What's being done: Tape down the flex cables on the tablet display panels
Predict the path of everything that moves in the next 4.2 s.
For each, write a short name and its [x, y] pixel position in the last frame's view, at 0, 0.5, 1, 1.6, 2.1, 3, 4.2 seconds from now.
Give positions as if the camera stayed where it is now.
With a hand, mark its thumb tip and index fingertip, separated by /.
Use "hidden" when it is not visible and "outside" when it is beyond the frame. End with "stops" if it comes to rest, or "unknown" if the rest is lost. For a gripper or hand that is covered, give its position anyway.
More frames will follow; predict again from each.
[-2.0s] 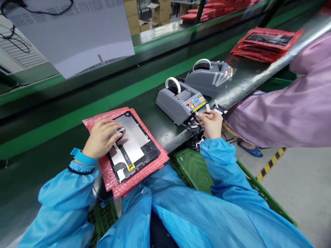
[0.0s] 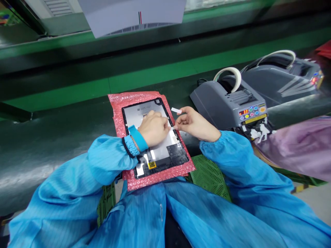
tablet display panel on pink bubble wrap: [154, 138] [154, 138] [154, 138] [154, 138] [154, 138] [152, 138] [64, 148]
white tape strip: [176, 110] [175, 117] [170, 120] [168, 122] [168, 122] [88, 130] [88, 130]
left hand: [169, 127]/[164, 132] [169, 115]/[163, 119] [166, 119]/[162, 125] [164, 121]/[161, 126] [163, 124]/[157, 120] [123, 140]/[123, 146] [54, 158]/[54, 151]
right hand: [172, 129]/[178, 115] [179, 118]/[181, 122] [173, 120]/[176, 121] [170, 122]/[173, 124] [167, 123]/[171, 125] [169, 116]/[168, 120] [77, 131]/[78, 125]

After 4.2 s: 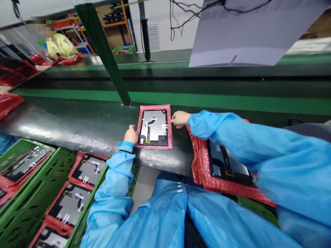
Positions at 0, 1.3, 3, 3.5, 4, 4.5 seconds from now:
tablet display panel on pink bubble wrap: [154, 127] [164, 124] stops
white tape strip: hidden [261, 137] [228, 131] stops
white tape strip: hidden hidden hidden hidden outside [290, 159]
left hand: [136, 132]/[136, 128] [222, 147]/[226, 139] [221, 143]/[229, 134] [237, 136]/[245, 129] [257, 143]/[252, 136] [300, 159]/[277, 156]
right hand: [166, 120]/[170, 116] [261, 137]/[262, 142] outside outside outside [307, 161]/[326, 155]

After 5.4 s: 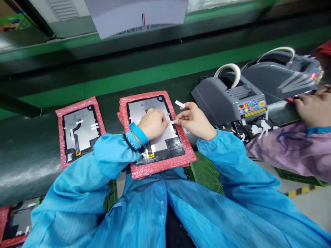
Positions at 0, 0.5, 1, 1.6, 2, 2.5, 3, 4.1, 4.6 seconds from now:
tablet display panel on pink bubble wrap: [154, 131] [154, 131] [154, 131] [154, 131] [154, 131] [154, 131] [155, 130] [84, 131] [76, 129]
white tape strip: [179, 104] [176, 107] [174, 114] [168, 118] [168, 120] [169, 120] [93, 123] stops
white tape strip: [173, 122] [172, 124] [93, 126] stops
left hand: [168, 122]/[163, 126] [168, 123]/[163, 127] [167, 111]/[163, 115] [165, 116]/[163, 121] [165, 117]/[161, 121] [166, 120]/[161, 122] [127, 130]/[125, 137] [65, 135]/[66, 135] [91, 122]/[89, 116]
right hand: [171, 122]/[181, 109] [170, 125]/[178, 112] [178, 114]/[180, 118] [169, 116]/[173, 119] [170, 119]/[175, 120] [165, 121]/[176, 120] [167, 121]/[174, 118] [88, 126]/[93, 125] [263, 109]/[260, 116]

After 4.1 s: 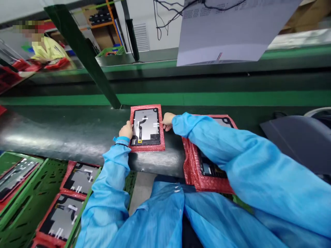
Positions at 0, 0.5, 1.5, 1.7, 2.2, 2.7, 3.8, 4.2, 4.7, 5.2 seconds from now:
white tape strip: hidden hidden hidden hidden hidden outside outside outside [293, 131] [266, 130]
white tape strip: hidden hidden hidden hidden hidden hidden outside [297, 155] [268, 145] [247, 143]
left hand: [133, 125]/[131, 125] [167, 122]/[164, 117] [209, 146]/[214, 135] [209, 147]/[214, 135] [211, 147]/[214, 130] [213, 142]/[218, 129] [249, 139]/[239, 133] [280, 151]/[265, 148] [251, 142]/[245, 145] [236, 140]/[227, 143]
right hand: [157, 124]/[161, 124] outside [219, 128]/[215, 130] [219, 128]/[214, 130] [215, 128]/[216, 128] outside outside [291, 156]/[310, 147] [266, 145]/[278, 137] [246, 143]/[257, 134]

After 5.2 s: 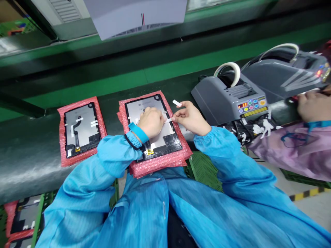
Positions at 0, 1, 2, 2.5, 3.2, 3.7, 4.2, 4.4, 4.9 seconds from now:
tablet display panel on pink bubble wrap: [153, 129] [153, 129] [153, 129] [153, 129] [152, 127] [149, 127] [83, 127] [73, 123] [82, 132]
white tape strip: [177, 103] [177, 107] [165, 117] [167, 118] [92, 123] stops
white tape strip: [169, 120] [92, 126] stops
left hand: [165, 118]/[161, 122] [161, 115]/[158, 115] [162, 115]/[159, 120] [162, 118]/[159, 122] [132, 115]/[130, 117] [121, 127]/[123, 130] [65, 129]/[78, 127] [52, 128]/[59, 124] [62, 137]/[65, 131]
right hand: [170, 119]/[178, 108] [173, 113]/[178, 112] [167, 116]/[170, 118] [165, 120]/[172, 117] [168, 116]/[173, 117] [150, 113]/[155, 111] [81, 109]/[87, 106] [81, 112]/[83, 110] [96, 126]/[95, 123]

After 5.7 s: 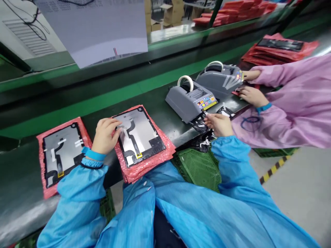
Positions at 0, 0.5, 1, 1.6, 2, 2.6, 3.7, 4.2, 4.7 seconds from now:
white tape strip: [205, 114] [152, 119] [135, 124] [134, 124] [133, 123] [133, 123] hidden hidden hidden
white tape strip: hidden hidden hidden hidden hidden [209, 112] [176, 108] [159, 109] [157, 111]
white tape strip: hidden hidden hidden hidden hidden hidden [169, 122] [153, 122] [153, 125]
left hand: [121, 127]/[124, 124] [133, 139]/[136, 130] [134, 142]/[137, 129] [134, 142]/[137, 129] [134, 142]/[136, 128] [130, 134]/[132, 123] [164, 124]/[159, 123] [152, 122]/[148, 127] [150, 125]/[148, 129]
right hand: [206, 113]/[209, 117] [153, 119]/[157, 122] [138, 122]/[138, 124] [133, 123]/[138, 123] [144, 119]/[152, 122] [210, 108]/[212, 115] [170, 122]/[179, 113] [155, 121]/[163, 113] [152, 124]/[158, 114]

